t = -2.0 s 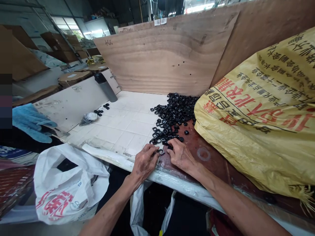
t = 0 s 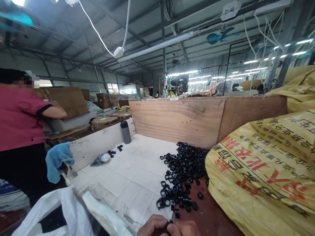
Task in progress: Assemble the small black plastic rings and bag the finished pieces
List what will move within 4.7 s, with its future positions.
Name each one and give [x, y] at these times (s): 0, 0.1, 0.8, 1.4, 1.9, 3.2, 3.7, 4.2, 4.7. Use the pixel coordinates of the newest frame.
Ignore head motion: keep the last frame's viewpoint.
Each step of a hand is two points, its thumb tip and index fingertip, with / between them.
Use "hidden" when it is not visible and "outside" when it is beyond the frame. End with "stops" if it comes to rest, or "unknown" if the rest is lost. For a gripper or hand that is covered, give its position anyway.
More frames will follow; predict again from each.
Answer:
small black plastic ring: hidden hidden hidden [172, 226] [167, 219] [168, 228] [167, 224] [167, 225] [168, 222]
small black plastic insert: hidden hidden hidden [179, 214] [174, 221] [170, 226] [169, 223] [169, 224] [170, 221]

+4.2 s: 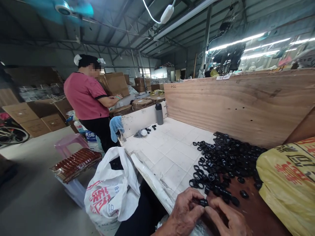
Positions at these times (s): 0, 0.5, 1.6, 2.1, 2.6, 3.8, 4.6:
small black plastic ring: [202, 203] [204, 201] [204, 204] [206, 208] hidden hidden hidden
left hand: [206, 210]/[205, 201] [205, 206]/[205, 199] [206, 209]/[209, 203] [211, 214]/[208, 203] outside/[190, 230] [201, 201]/[201, 197] [205, 210]/[202, 194]
right hand: [208, 207]/[211, 213] [210, 204]/[210, 208] [210, 199]/[214, 215] unknown

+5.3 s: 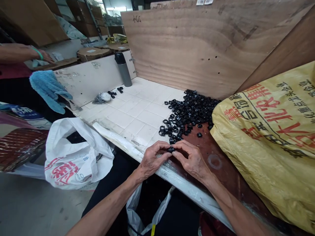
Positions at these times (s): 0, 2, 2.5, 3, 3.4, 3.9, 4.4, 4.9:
left hand: [170, 155]/[171, 148] [174, 157]/[170, 150] [171, 157]/[168, 149] [171, 156]/[170, 150] [169, 157]/[171, 152] [172, 146]/[175, 140] [170, 148]/[169, 140] [168, 146]/[167, 139]

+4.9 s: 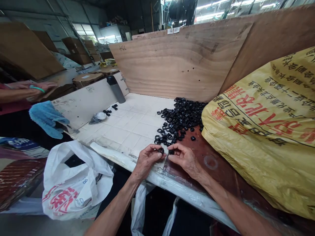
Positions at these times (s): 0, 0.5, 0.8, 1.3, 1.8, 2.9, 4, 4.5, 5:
left hand: [162, 154]/[160, 147] [162, 152]/[160, 151] [164, 156]/[164, 150] [168, 159]/[167, 154] [164, 158]/[163, 152] [165, 159]/[166, 154] [161, 158]/[161, 150] [163, 160]/[163, 152] [163, 160]/[164, 155]
right hand: [169, 156]/[169, 151] [171, 153]/[168, 149] [170, 154]/[167, 152] [171, 153]/[168, 155] [168, 157]/[166, 151] [169, 156]/[168, 156] [172, 155]/[167, 152] [169, 157]/[163, 154] [168, 157]/[166, 155]

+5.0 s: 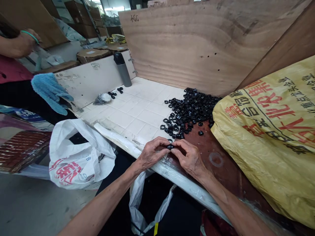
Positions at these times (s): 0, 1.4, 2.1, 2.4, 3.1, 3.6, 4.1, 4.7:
small black plastic ring: [169, 147] [169, 146] [169, 145] [170, 151] [170, 154] [168, 152] [163, 162] hidden
small black plastic insert: [171, 147] [170, 146] [171, 146] [171, 152] [172, 154] [170, 152] [164, 161] hidden
left hand: [168, 151]/[170, 145] [168, 148]/[170, 144] [168, 148]/[169, 143] [169, 154]/[171, 150] [168, 156]/[172, 153] [168, 154]/[167, 150] [158, 167]/[164, 164] [172, 144]/[172, 141]
right hand: [174, 149]/[172, 146] [175, 148]/[170, 146] [173, 149]/[171, 147] [174, 147]/[174, 154] [173, 146]/[174, 162] [169, 156]/[168, 152] [165, 165]/[169, 170] [183, 142]/[180, 140]

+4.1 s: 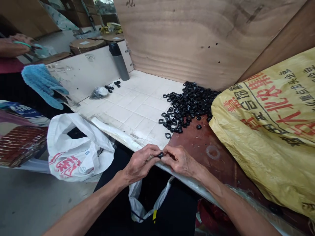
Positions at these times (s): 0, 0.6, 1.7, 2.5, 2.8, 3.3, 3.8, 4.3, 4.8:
small black plastic insert: hidden [176, 134] [172, 136] [171, 137] [171, 137] [170, 137] [171, 136] hidden hidden
left hand: [156, 160]/[161, 156] [170, 138]/[170, 134] [170, 140]/[171, 134] [170, 141]/[171, 136] [170, 141]/[171, 135] [169, 139]/[169, 134] [169, 140]/[170, 136] [158, 164]/[157, 161] [174, 134]/[174, 131]
right hand: [163, 158]/[167, 162] [181, 135]/[178, 134] [174, 138]/[173, 135] [174, 139]/[173, 142] [173, 140]/[172, 138] [171, 143]/[174, 145] [173, 139]/[171, 139] [176, 137]/[177, 137] [179, 137]/[176, 134]

